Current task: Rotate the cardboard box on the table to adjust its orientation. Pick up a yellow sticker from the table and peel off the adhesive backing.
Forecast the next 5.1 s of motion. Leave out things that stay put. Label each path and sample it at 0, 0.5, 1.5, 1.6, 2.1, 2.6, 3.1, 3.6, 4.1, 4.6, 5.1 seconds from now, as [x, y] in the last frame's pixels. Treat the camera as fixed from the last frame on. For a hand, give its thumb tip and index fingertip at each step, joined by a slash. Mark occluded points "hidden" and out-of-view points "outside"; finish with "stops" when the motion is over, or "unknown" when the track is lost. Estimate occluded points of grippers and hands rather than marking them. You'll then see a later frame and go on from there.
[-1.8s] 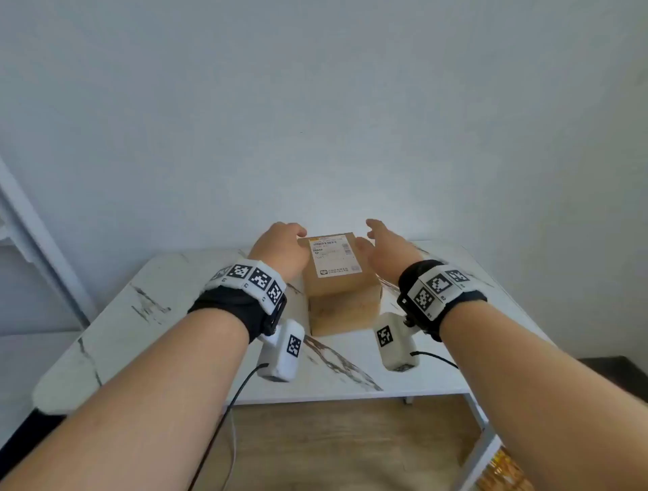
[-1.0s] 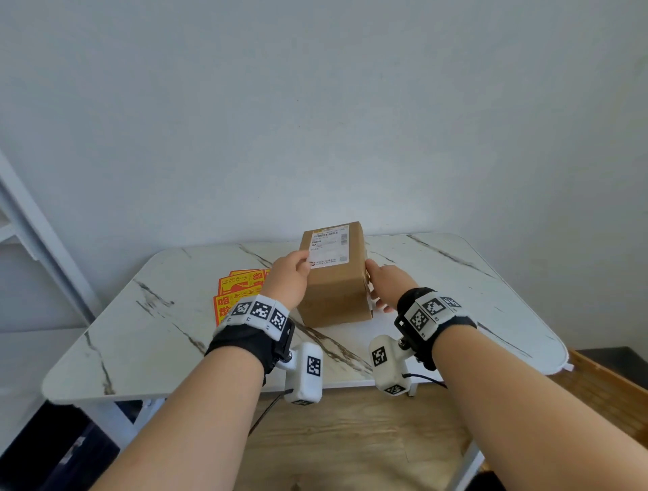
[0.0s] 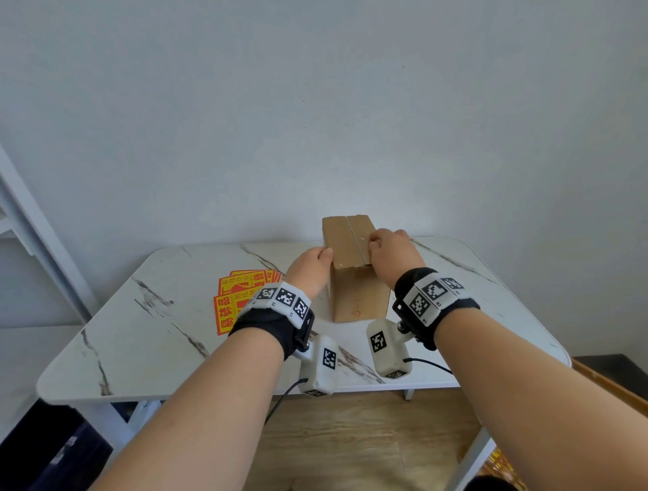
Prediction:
yellow and red fragile sticker: [234, 310] [234, 310] [225, 322] [222, 323] [229, 340] [265, 344] [295, 347] [284, 344] stops
left hand: [329, 248]/[333, 260] [225, 276]/[236, 271] [219, 334]/[223, 315] [218, 337]/[222, 317] [227, 335]/[222, 333] [260, 333]/[248, 324] [282, 339]/[277, 348] [279, 343]/[279, 346] [280, 339]/[281, 338] [284, 339]/[283, 340] [275, 341]/[276, 350]
right hand: [378, 240]/[371, 236] [288, 225]/[282, 215] [252, 316]/[252, 297] [247, 318]/[248, 299] [248, 343]/[254, 330] [282, 350]/[284, 332] [324, 340]/[310, 331] [296, 345]/[290, 346] [284, 348]/[285, 343] [285, 348]/[286, 345] [298, 333]/[297, 338]

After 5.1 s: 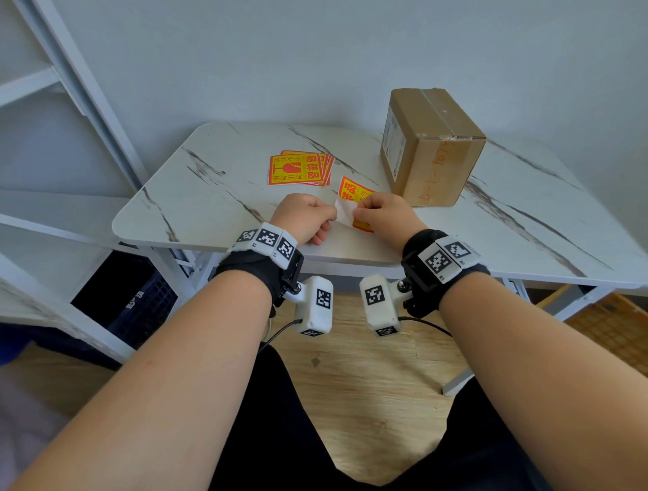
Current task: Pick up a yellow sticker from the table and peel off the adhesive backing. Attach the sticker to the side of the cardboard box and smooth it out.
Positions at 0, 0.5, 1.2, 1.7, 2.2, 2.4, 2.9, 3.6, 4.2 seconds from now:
yellow and red fragile sticker: [356, 198] [355, 187] [364, 166] [361, 170] [365, 155] [360, 165] [387, 70] [450, 79] [461, 77]
white sticker backing paper: [342, 212] [323, 190] [287, 185] [316, 187] hidden hidden hidden hidden hidden
left hand: [332, 213]/[332, 222] [296, 188]/[301, 202] [254, 188]/[261, 199] [283, 166]/[295, 165] [357, 169]/[346, 166] [339, 151]/[341, 155] [355, 82]/[354, 109] [423, 84]/[426, 105] [430, 83]/[427, 93]
right hand: [356, 210]/[355, 214] [383, 183]/[375, 184] [397, 163]/[390, 162] [382, 154]/[372, 160] [379, 145]/[373, 154] [369, 142]/[361, 158] [425, 90]/[422, 91] [487, 93]/[478, 103] [494, 99]/[485, 105]

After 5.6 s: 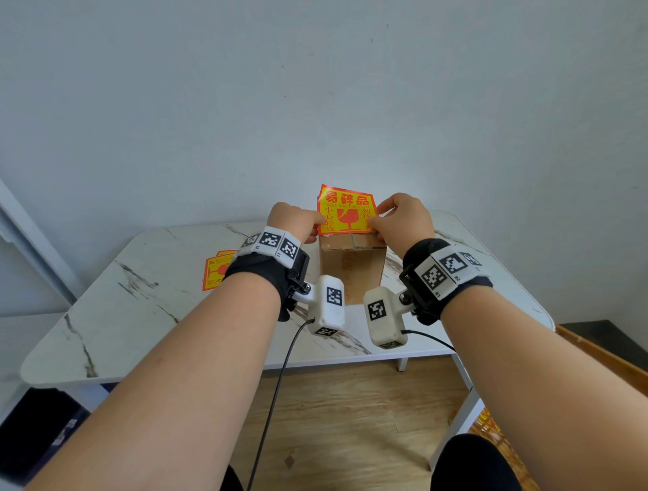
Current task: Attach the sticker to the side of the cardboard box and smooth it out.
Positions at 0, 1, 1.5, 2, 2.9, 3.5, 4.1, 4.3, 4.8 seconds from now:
left hand: [323, 223]/[317, 219] [325, 225]/[307, 218] [316, 215]/[342, 217] [318, 225]/[331, 211] [332, 216]/[324, 201] [331, 216]/[317, 201] [337, 211]/[317, 202] [330, 215]/[325, 217] [325, 213]/[323, 204]
right hand: [369, 218]/[373, 211] [368, 222]/[373, 213] [366, 219]/[369, 218] [368, 215]/[349, 208] [357, 209]/[352, 203] [357, 211]/[352, 204] [359, 210]/[354, 204] [358, 210]/[353, 205] [358, 215]/[369, 210]

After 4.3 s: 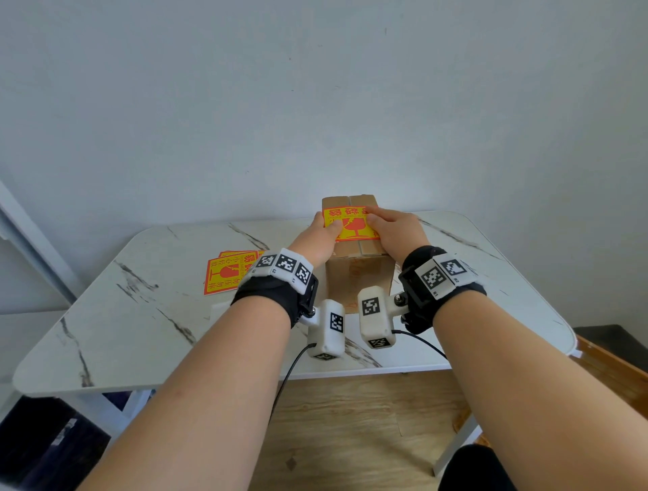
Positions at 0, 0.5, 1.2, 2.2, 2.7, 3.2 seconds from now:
brown cardboard box: [357, 254] [359, 254] [356, 253] [352, 222] [352, 217] [345, 200]
yellow and red fragile sticker: [351, 224] [356, 223] [352, 223] [370, 236] stops
left hand: [339, 217]/[333, 219] [334, 216]/[331, 205] [339, 220]/[329, 228] [324, 212]/[332, 176] [335, 207]/[337, 172] [315, 204]/[334, 156]
right hand: [369, 213]/[363, 206] [370, 218]/[380, 212] [386, 223]/[371, 243] [378, 239]/[386, 234] [368, 239]/[388, 229] [366, 226]/[358, 217]

